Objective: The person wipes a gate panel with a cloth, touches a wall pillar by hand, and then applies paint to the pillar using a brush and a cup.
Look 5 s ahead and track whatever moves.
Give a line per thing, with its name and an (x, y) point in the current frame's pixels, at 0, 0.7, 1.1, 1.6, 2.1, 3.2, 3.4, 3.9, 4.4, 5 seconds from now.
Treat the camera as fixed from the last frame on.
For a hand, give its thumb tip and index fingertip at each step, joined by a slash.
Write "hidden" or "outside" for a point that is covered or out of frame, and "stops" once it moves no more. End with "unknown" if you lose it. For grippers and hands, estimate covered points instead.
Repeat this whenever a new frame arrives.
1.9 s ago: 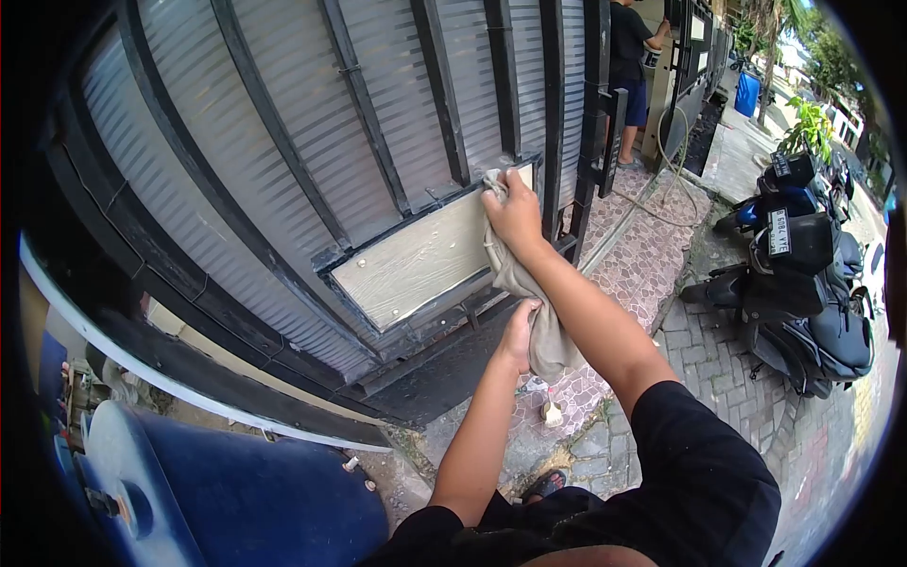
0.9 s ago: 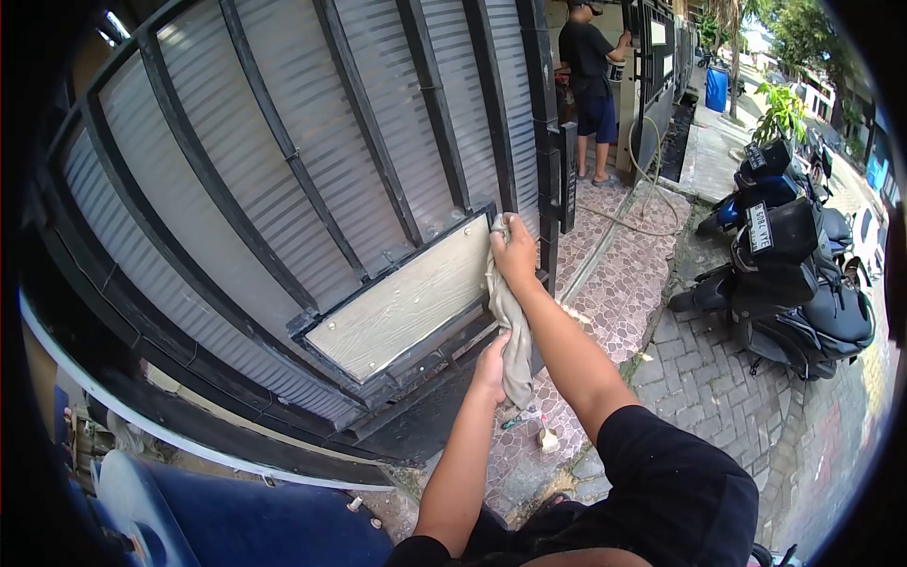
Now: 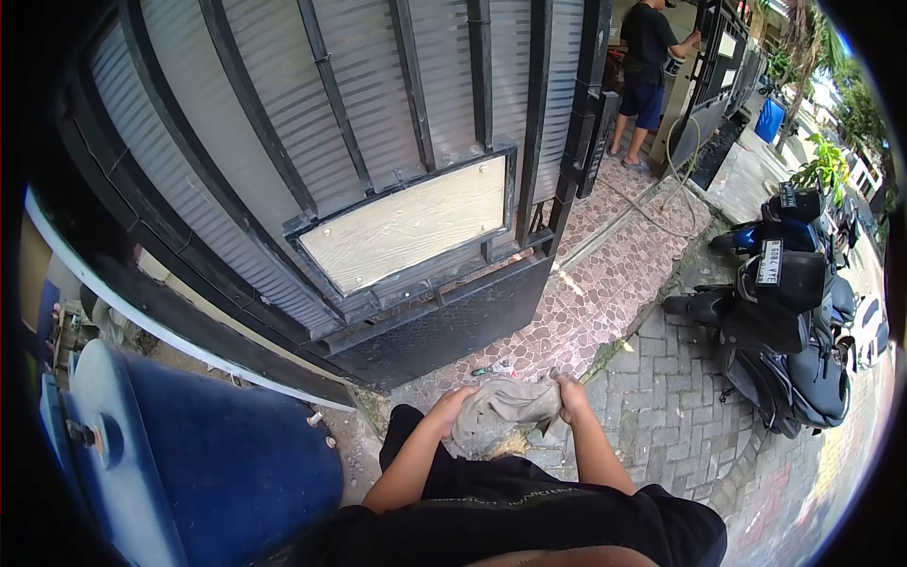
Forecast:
beige-grey cloth: (499, 410) (509, 247) (510, 280) (505, 291) (493, 291) (482, 299) (484, 297) (494, 300) (485, 304) (452, 316)
left hand: (475, 391)/(484, 397) (513, 279)/(529, 288) (512, 304)/(523, 312) (504, 304)/(516, 316) (491, 306)/(503, 314) (474, 318)/(484, 325) (478, 317)/(487, 325) (489, 323)/(497, 338) (478, 329)/(486, 343) (445, 341)/(454, 353)
right hand: (555, 377)/(551, 377) (517, 175)/(521, 164) (520, 215)/(524, 207) (517, 239)/(521, 233) (507, 226)/(518, 225) (503, 235)/(508, 227) (501, 236)/(502, 226) (500, 235)/(496, 226) (500, 238)/(502, 229) (466, 254)/(465, 242)

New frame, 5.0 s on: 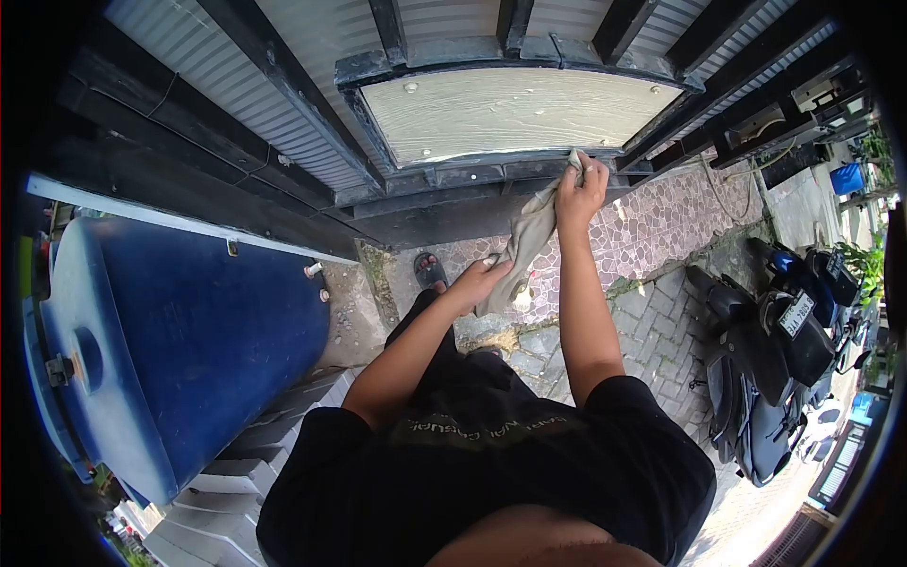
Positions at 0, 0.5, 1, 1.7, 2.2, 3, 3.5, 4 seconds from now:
beige-grey cloth: (530, 234) (527, 238) (475, 246) (463, 242) (438, 254) (464, 187) (429, 191) (431, 190)
left hand: (512, 261)/(512, 272) (515, 272)/(513, 284) (470, 279)/(471, 286) (451, 273)/(460, 273) (408, 237)/(434, 226) (454, 200)/(456, 191) (429, 216)/(435, 209) (432, 213)/(440, 211)
right hand: (575, 168)/(579, 154) (560, 168)/(562, 151) (489, 176)/(496, 162) (494, 183)/(504, 178) (463, 264)/(467, 239) (491, 166)/(496, 160) (439, 184)/(448, 170) (435, 176)/(448, 162)

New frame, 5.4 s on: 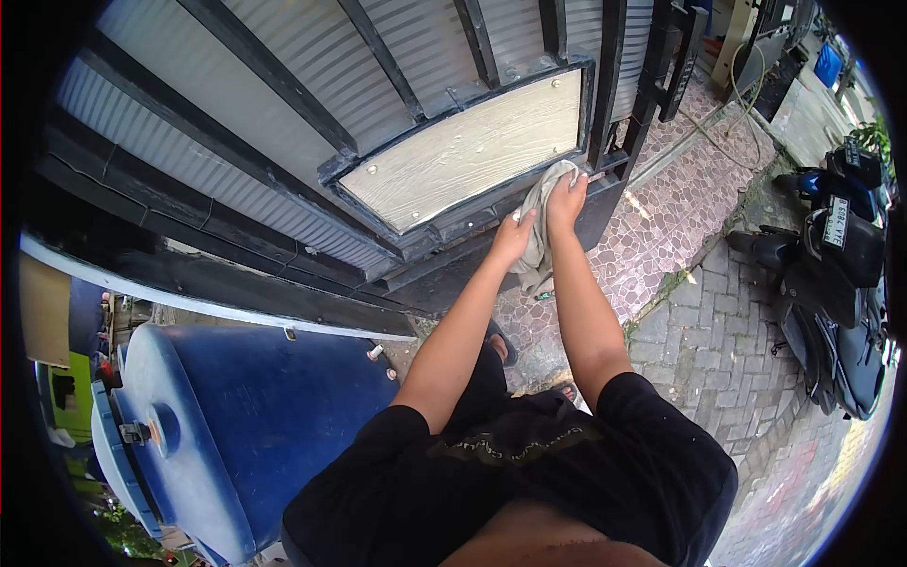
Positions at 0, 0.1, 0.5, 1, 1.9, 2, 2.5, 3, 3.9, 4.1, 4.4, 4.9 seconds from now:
beige-grey cloth: (539, 213) (538, 203) (499, 276) (614, 373) (626, 401) (621, 399) (568, 385) (470, 365) (358, 271) (381, 292) (343, 257) (366, 273)
left hand: (535, 211)/(533, 212) (535, 202)/(533, 203) (497, 290)/(494, 286) (451, 387)/(443, 396) (545, 376)/(536, 345) (572, 405)/(567, 363) (547, 363)/(556, 351) (460, 338)/(475, 327) (381, 296)/(385, 270) (398, 319)/(404, 295) (371, 290)/(374, 261) (386, 297)/(389, 271)
right hand: (568, 172)/(572, 168) (570, 164)/(576, 162) (505, 245)/(507, 240) (638, 348)/(636, 342) (650, 379)/(648, 372) (648, 378)/(647, 369) (617, 379)/(615, 372) (484, 326)/(482, 317) (343, 212)/(350, 203) (371, 234)/(377, 226) (326, 195)/(328, 187) (358, 214)/(362, 211)

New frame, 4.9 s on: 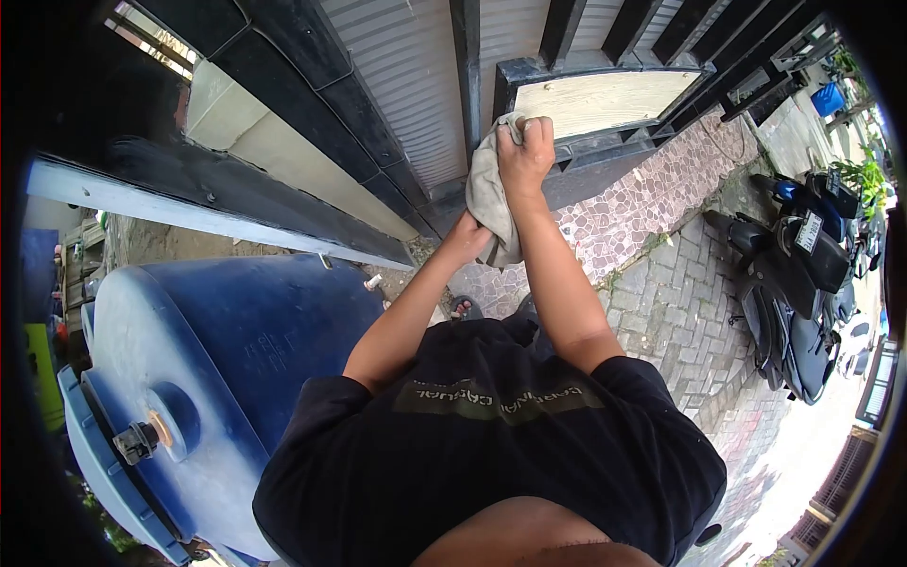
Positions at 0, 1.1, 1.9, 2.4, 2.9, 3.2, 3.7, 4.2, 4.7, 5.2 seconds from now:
beige-grey cloth: (488, 191) (481, 231) (490, 236) (476, 175) (561, 279) (591, 308) (609, 295) (720, 324) (732, 310) (721, 307)
left hand: (496, 220)/(497, 193) (483, 251)/(486, 234) (496, 257)/(495, 239) (489, 213)/(489, 185) (446, 285)/(441, 282) (428, 316)/(423, 317) (477, 291)/(473, 294) (568, 280)/(557, 276) (687, 278)/(683, 273) (595, 289)/(583, 286)
right hand: (502, 127)/(517, 125) (498, 172)/(511, 173) (504, 180)/(515, 183) (500, 108)/(518, 104) (594, 261)/(599, 261) (622, 281)/(628, 281) (651, 288)/(655, 286) (731, 310)/(732, 307) (740, 303)/(741, 300) (728, 296)/(729, 295)

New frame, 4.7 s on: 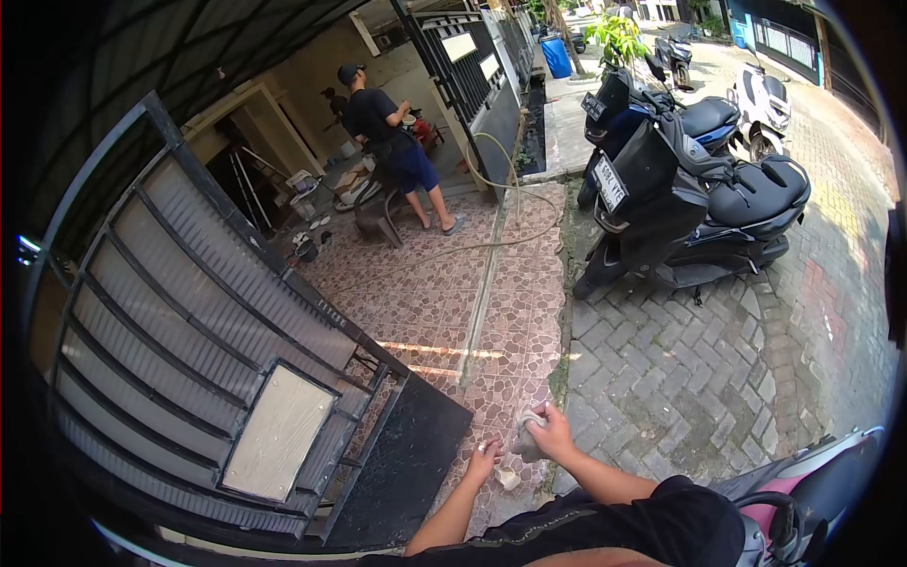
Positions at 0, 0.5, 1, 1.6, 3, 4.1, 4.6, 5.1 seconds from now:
beige-grey cloth: (529, 437) (497, 460) (488, 475) (472, 494) (468, 496) (480, 518) (486, 529) (485, 510)
left hand: (497, 445)/(498, 439) (457, 514)/(456, 516) (490, 491)/(486, 481) (428, 524)/(423, 514) (425, 530)/(428, 526) (430, 547)/(437, 552) (445, 546)/(450, 560) (444, 523)/(442, 532)
right hand: (528, 422)/(533, 415) (499, 440)/(507, 433) (478, 462)/(484, 455) (411, 504)/(410, 497) (455, 515)/(454, 505) (482, 529)/(486, 515) (581, 491)/(591, 491) (495, 510)/(497, 499)

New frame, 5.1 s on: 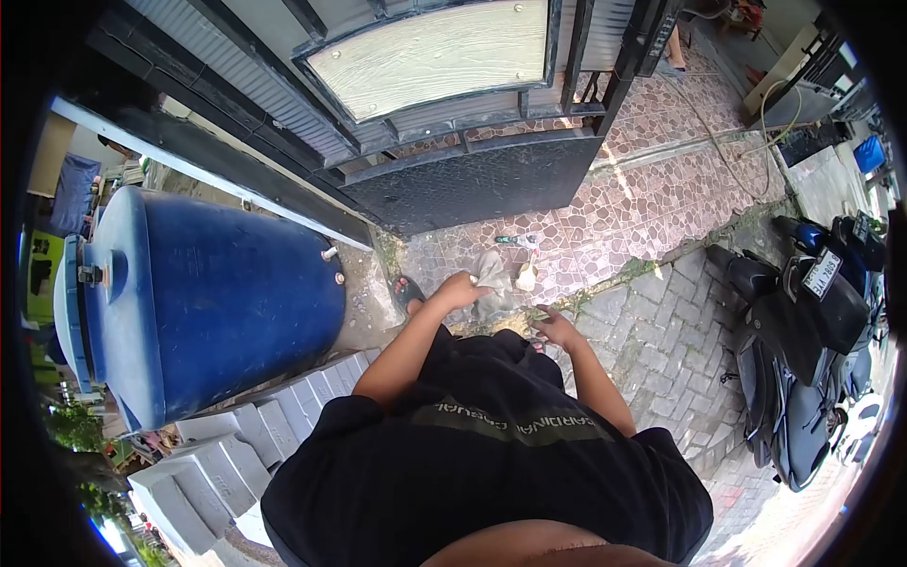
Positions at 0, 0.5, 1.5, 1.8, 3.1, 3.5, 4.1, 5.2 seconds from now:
beige-grey cloth: (493, 288) (543, 283) (580, 329) (592, 308) (582, 265) stops
left hand: (492, 292)/(474, 292) (510, 273)/(512, 268) (397, 338)/(390, 335) (397, 345)/(390, 342) (373, 333)/(376, 340) (362, 288)/(360, 289) (388, 292)/(388, 296) (247, 129)/(242, 125)
right hand: (531, 323)/(538, 311) (551, 289)/(555, 291) (584, 324)/(590, 344) (591, 302)/(601, 315) (529, 319)/(529, 323) (512, 331)/(512, 334) (441, 310)/(440, 310) (474, 296)/(475, 297)

